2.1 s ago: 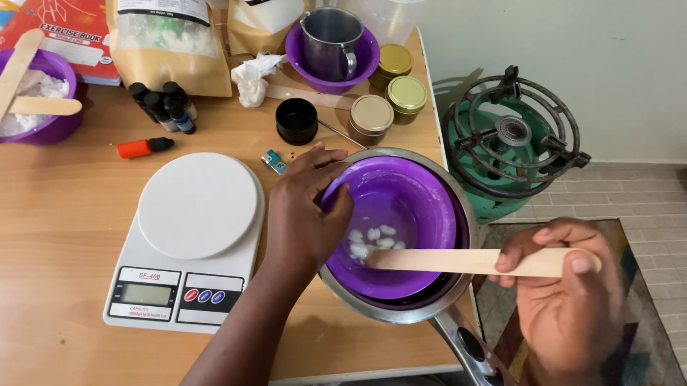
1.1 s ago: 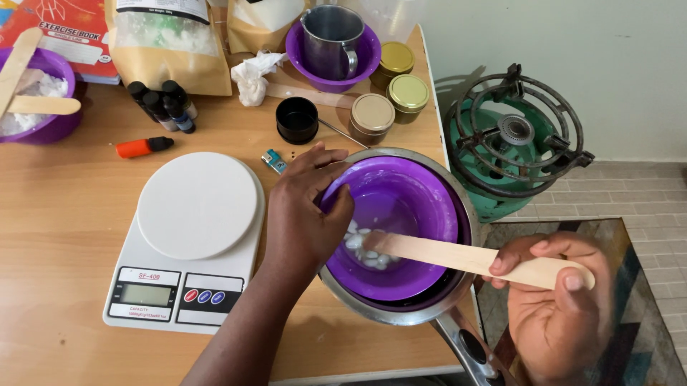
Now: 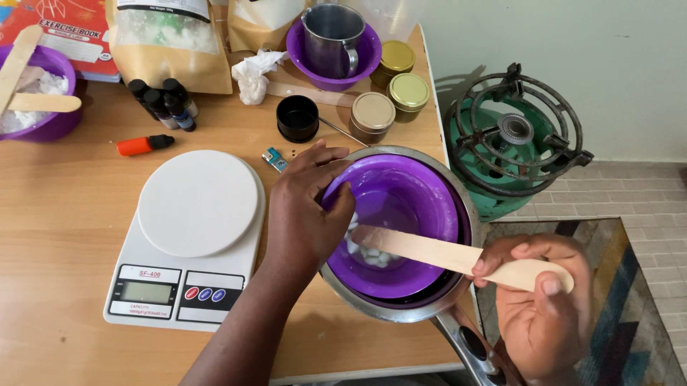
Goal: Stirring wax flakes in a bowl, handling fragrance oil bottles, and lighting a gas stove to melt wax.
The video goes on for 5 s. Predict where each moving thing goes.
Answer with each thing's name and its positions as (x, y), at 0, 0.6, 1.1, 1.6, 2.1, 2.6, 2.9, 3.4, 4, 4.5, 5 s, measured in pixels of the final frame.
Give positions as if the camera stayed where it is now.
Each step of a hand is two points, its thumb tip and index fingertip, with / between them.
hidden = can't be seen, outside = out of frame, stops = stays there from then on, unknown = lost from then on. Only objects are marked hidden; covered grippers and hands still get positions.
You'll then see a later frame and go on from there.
flat wooden stirring stick: (463, 258) (462, 268) (484, 260) (470, 270) (459, 283) (451, 293) (450, 293) (476, 286) (464, 289) (497, 267) (511, 278)
right hand: (548, 281)/(521, 256) (546, 293)/(519, 267) (579, 279)/(551, 256) (555, 298)/(528, 266) (535, 329)/(510, 294) (517, 347)/(489, 306) (519, 347)/(494, 306) (569, 326)/(539, 291) (526, 344)/(498, 306) (565, 324)/(545, 281) (593, 328)/(564, 281)

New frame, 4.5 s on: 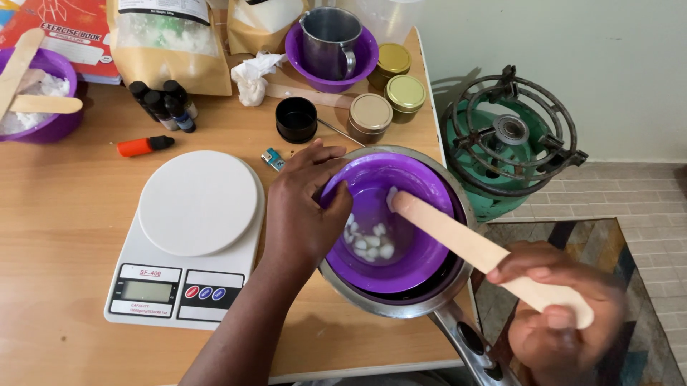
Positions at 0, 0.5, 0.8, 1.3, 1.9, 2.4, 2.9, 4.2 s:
flat wooden stirring stick: (493, 259) (507, 270) (483, 254) (448, 219) (503, 223) (519, 221) (488, 230) (479, 241)
left hand: (342, 185)/(359, 167) (338, 187)/(355, 161) (339, 187)/(356, 161) (342, 177)/(354, 156) (339, 177)/(351, 160) (340, 177)/(352, 160) (341, 178)/(353, 159) (348, 175)/(345, 162)
right hand: (558, 313)/(540, 272) (585, 316)/(558, 273) (545, 293)/(526, 260) (527, 242)/(507, 214) (609, 237)/(594, 205) (632, 240)/(611, 207) (568, 269)/(559, 251) (554, 253)/(537, 257)

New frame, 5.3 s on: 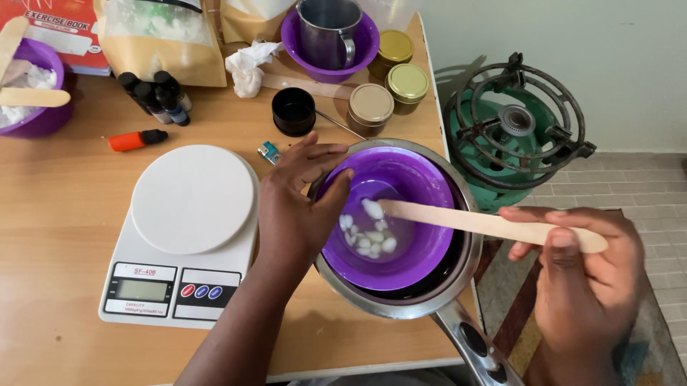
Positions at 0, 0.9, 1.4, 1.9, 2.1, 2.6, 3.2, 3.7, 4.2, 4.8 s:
flat wooden stirring stick: (492, 225) (455, 228) (482, 250) (468, 241) (486, 236) (466, 271) (486, 264) (491, 247) (498, 251) (492, 236)
right hand: (559, 232)/(559, 224) (537, 222)/(529, 212) (567, 261)/(552, 259) (528, 261)/(519, 261) (553, 265)/(551, 257) (521, 344)/(532, 297) (560, 292)/(559, 295) (559, 262)/(553, 252) (579, 280)/(583, 275) (561, 265)/(552, 253)

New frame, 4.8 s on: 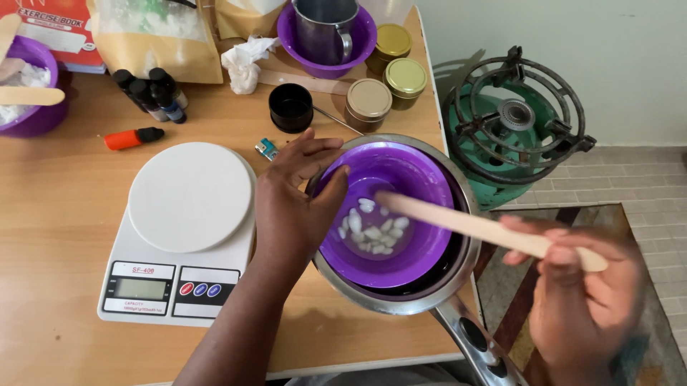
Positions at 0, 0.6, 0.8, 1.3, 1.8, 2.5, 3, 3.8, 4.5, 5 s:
flat wooden stirring stick: (492, 231) (466, 256) (470, 246) (461, 259) (460, 270) (469, 274) (448, 253) (483, 268) (493, 232) (479, 274)
right hand: (561, 259)/(552, 247) (527, 273)/(515, 265) (533, 266)/(524, 261) (523, 281)/(506, 270) (535, 294)/(522, 288) (558, 322)/(525, 296) (506, 290)/(501, 280) (540, 322)/(558, 299) (621, 287)/(577, 273) (592, 306)/(536, 302)

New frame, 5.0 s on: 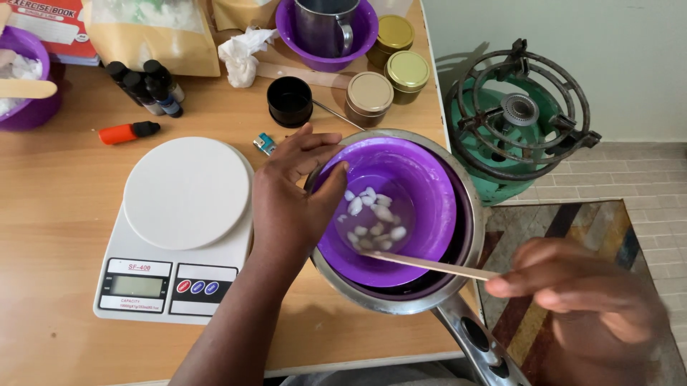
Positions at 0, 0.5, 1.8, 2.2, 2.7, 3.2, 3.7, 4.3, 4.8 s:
flat wooden stirring stick: (482, 274) (462, 233) (504, 250) (529, 241) (485, 272) (462, 238) (501, 256) (503, 261) (538, 255)
right hand: (598, 309)/(540, 304) (525, 274)/(514, 265) (566, 285)/(549, 276) (618, 269)/(611, 284) (588, 332)/(535, 292) (531, 285)/(513, 269) (647, 306)/(608, 287) (560, 300)/(543, 288) (616, 288)/(612, 277)

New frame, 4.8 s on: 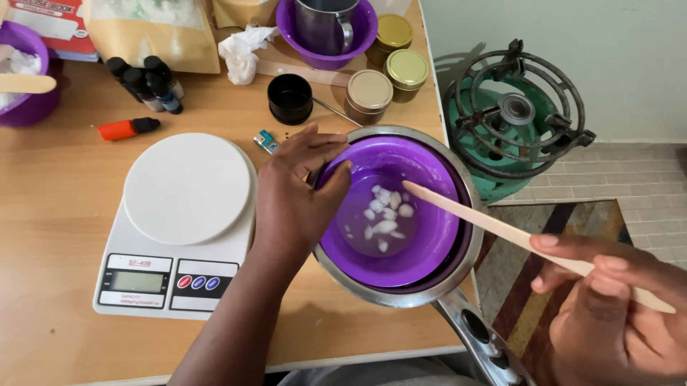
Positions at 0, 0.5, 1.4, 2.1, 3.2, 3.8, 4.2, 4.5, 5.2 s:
flat wooden stirring stick: (538, 246) (486, 239) (475, 217) (461, 227) (498, 239) (459, 230) (529, 257) (545, 228) (505, 222)
right hand: (615, 275)/(611, 265) (535, 257)/(529, 252) (528, 187)/(524, 179) (517, 259)/(505, 229) (541, 260)/(511, 258) (519, 269)/(492, 255) (628, 297)/(579, 272) (684, 271)/(649, 244) (600, 221)/(578, 222)

